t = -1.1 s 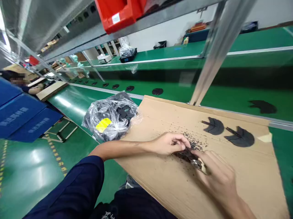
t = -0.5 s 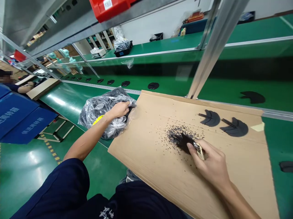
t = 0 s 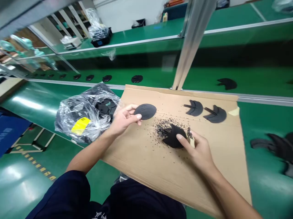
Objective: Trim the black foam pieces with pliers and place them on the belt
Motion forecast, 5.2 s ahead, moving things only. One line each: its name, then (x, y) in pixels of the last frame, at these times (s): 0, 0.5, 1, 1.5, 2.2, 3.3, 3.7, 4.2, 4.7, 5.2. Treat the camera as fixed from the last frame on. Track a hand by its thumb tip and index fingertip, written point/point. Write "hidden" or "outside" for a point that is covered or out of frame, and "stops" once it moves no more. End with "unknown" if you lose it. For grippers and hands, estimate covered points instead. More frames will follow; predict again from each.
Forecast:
small cutting pliers with cream handles: (190, 138) (192, 138) (190, 138) (188, 138) (185, 139) (180, 145) (179, 145) (184, 149) (178, 155) (180, 158)
black crescent foam piece with stem: (175, 137) (180, 136) (175, 137) (173, 137) (173, 140) (168, 148) (166, 149) (168, 140) (165, 143) (165, 146)
black oval foam piece: (145, 111) (167, 136) (159, 127) (156, 125) (162, 137) (164, 146) (163, 148) (163, 140) (161, 141) (160, 145)
left hand: (143, 114)/(140, 111) (165, 135)/(165, 128) (160, 126)/(164, 122) (159, 123)/(158, 123) (166, 136)/(167, 127) (167, 145)/(176, 135) (165, 145)/(176, 136) (167, 142)/(168, 133) (164, 145)/(168, 137) (164, 148)/(168, 140)
right hand: (176, 132)/(190, 143) (178, 131)/(182, 139) (176, 133)/(185, 143) (175, 132)/(187, 143) (172, 135)/(177, 141) (165, 144)/(170, 147) (164, 147)/(164, 142) (169, 143)/(170, 142) (173, 148)/(167, 144) (174, 151)/(167, 146)

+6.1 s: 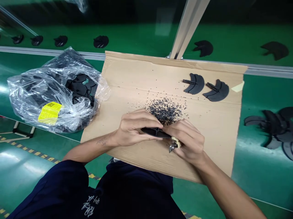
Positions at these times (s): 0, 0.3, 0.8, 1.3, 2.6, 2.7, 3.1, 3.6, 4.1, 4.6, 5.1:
small cutting pliers with cream handles: (174, 144) (176, 144) (175, 127) (171, 129) (175, 127) (175, 131) (161, 144) (173, 127) (169, 132) (177, 117) (174, 122)
black crescent foam piece with stem: (157, 133) (159, 131) (153, 125) (155, 128) (156, 123) (158, 124) (160, 125) (160, 129) (161, 136) (153, 115) (134, 36)
black oval foam piece: (152, 131) (154, 130) (149, 125) (152, 128) (151, 123) (153, 124) (157, 125) (156, 128) (156, 136) (148, 115) (132, 35)
left hand: (163, 137)/(165, 129) (163, 137)/(166, 127) (159, 132)/(164, 120) (160, 133)/(165, 124) (160, 127)/(159, 118) (160, 128)/(159, 120) (153, 122)/(162, 120) (156, 129)/(165, 122) (157, 133)/(167, 128) (153, 118)/(156, 108) (133, 36)/(133, 31)
right hand: (166, 137)/(159, 131) (166, 135)/(161, 131) (171, 123)/(166, 120) (169, 124)/(166, 122) (165, 125)/(164, 119) (167, 125)/(164, 123) (164, 130)/(161, 132) (174, 123)/(169, 121) (170, 123)/(170, 126) (180, 119)/(178, 116) (178, 122)/(176, 119)

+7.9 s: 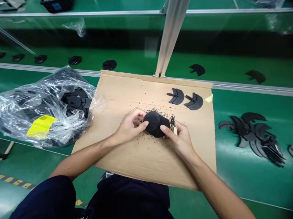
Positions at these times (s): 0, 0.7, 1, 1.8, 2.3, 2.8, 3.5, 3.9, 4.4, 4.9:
small cutting pliers with cream handles: (174, 126) (172, 128) (171, 129) (169, 142) (169, 145) (169, 139) (159, 134) (158, 137) (160, 129) (165, 132)
black crescent foam piece with stem: (161, 126) (159, 127) (159, 127) (154, 132) (152, 135) (151, 130) (146, 133) (147, 138) (147, 133) (148, 128)
black oval foam piece: (152, 121) (150, 124) (149, 125) (147, 130) (145, 133) (144, 130) (142, 132) (144, 137) (144, 132) (143, 127)
left hand: (148, 121)/(145, 120) (151, 124)/(154, 115) (151, 124)/(155, 115) (152, 134)/(155, 126) (152, 137)/(154, 129) (151, 134)/(157, 125) (149, 137)/(152, 129) (148, 139)/(153, 133) (149, 134)/(153, 128) (149, 130)/(146, 126)
right hand: (160, 124)/(166, 129) (158, 125)/(162, 129) (158, 126)/(162, 129) (157, 134)/(157, 134) (158, 136)/(156, 135) (154, 136)/(155, 131) (158, 130)/(154, 129) (159, 130)/(159, 134) (164, 127)/(163, 129) (155, 130)/(155, 127)

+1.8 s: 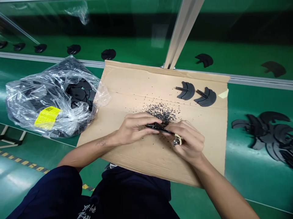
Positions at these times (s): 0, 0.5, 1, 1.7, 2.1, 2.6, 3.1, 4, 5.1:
small cutting pliers with cream handles: (177, 141) (177, 143) (178, 137) (166, 131) (165, 134) (166, 126) (173, 130) (167, 129) (166, 133)
black crescent foam piece with stem: (161, 129) (159, 132) (159, 127) (152, 129) (153, 134) (153, 129) (155, 124) (158, 131) (158, 137)
black oval foam piece: (155, 127) (152, 130) (151, 127) (148, 129) (150, 134) (150, 129) (150, 124) (154, 130) (153, 136)
left hand: (159, 131)/(163, 122) (159, 134)/(162, 126) (159, 131)/(165, 122) (156, 134)/(160, 125) (154, 136)/(161, 130) (155, 130)/(160, 124) (156, 127)/(153, 122) (152, 127)/(157, 124) (153, 132)/(160, 129)
right hand: (164, 131)/(165, 131) (166, 134)/(163, 132) (161, 133)/(163, 129) (165, 127)/(161, 125) (166, 127)/(166, 131) (171, 124)/(170, 126) (162, 126)/(162, 124) (171, 126)/(165, 123) (166, 125)/(167, 129)

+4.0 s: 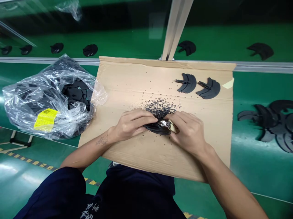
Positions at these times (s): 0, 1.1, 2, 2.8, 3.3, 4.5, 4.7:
small cutting pliers with cream handles: (168, 125) (167, 130) (173, 118) (175, 122) (179, 120) (189, 118) (193, 117)
black crescent foam piece with stem: (158, 128) (158, 134) (138, 68) (119, 45) stops
black oval foam piece: (154, 127) (153, 133) (135, 69) (117, 45) stops
black crescent foam piece with stem: (188, 47) (188, 47) (188, 47) (168, 68) (146, 91) (171, 122) (176, 120)
left hand: (152, 124)/(157, 120) (153, 129)/(160, 125) (127, 49)/(139, 60) unknown
right hand: (172, 122)/(165, 119) (166, 121)/(168, 125) (176, 117)/(174, 113) (184, 121)/(178, 121) (167, 116)/(170, 96) (171, 115)/(177, 121) (173, 114)/(179, 120)

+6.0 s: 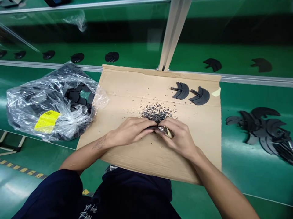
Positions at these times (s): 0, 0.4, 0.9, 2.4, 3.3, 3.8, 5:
small cutting pliers with cream handles: (166, 131) (170, 140) (170, 142) (161, 130) (161, 128) (161, 119) (163, 126)
black crescent foam piece with stem: (155, 128) (156, 133) (154, 135) (150, 132) (152, 133) (150, 127) (151, 127)
black oval foam piece: (151, 128) (149, 131) (147, 133) (146, 131) (147, 132) (145, 126) (146, 126)
left hand: (152, 130)/(158, 125) (154, 133)/(160, 123) (152, 135)/(159, 128) (149, 132)/(154, 126) (156, 135)/(160, 130) (153, 129)/(155, 123) (145, 125)/(152, 120)
right hand: (157, 129)/(158, 129) (161, 134)/(156, 131) (159, 134)/(156, 135) (163, 127)/(161, 129) (163, 124)/(162, 126) (164, 124)/(161, 110) (162, 126)/(160, 117)

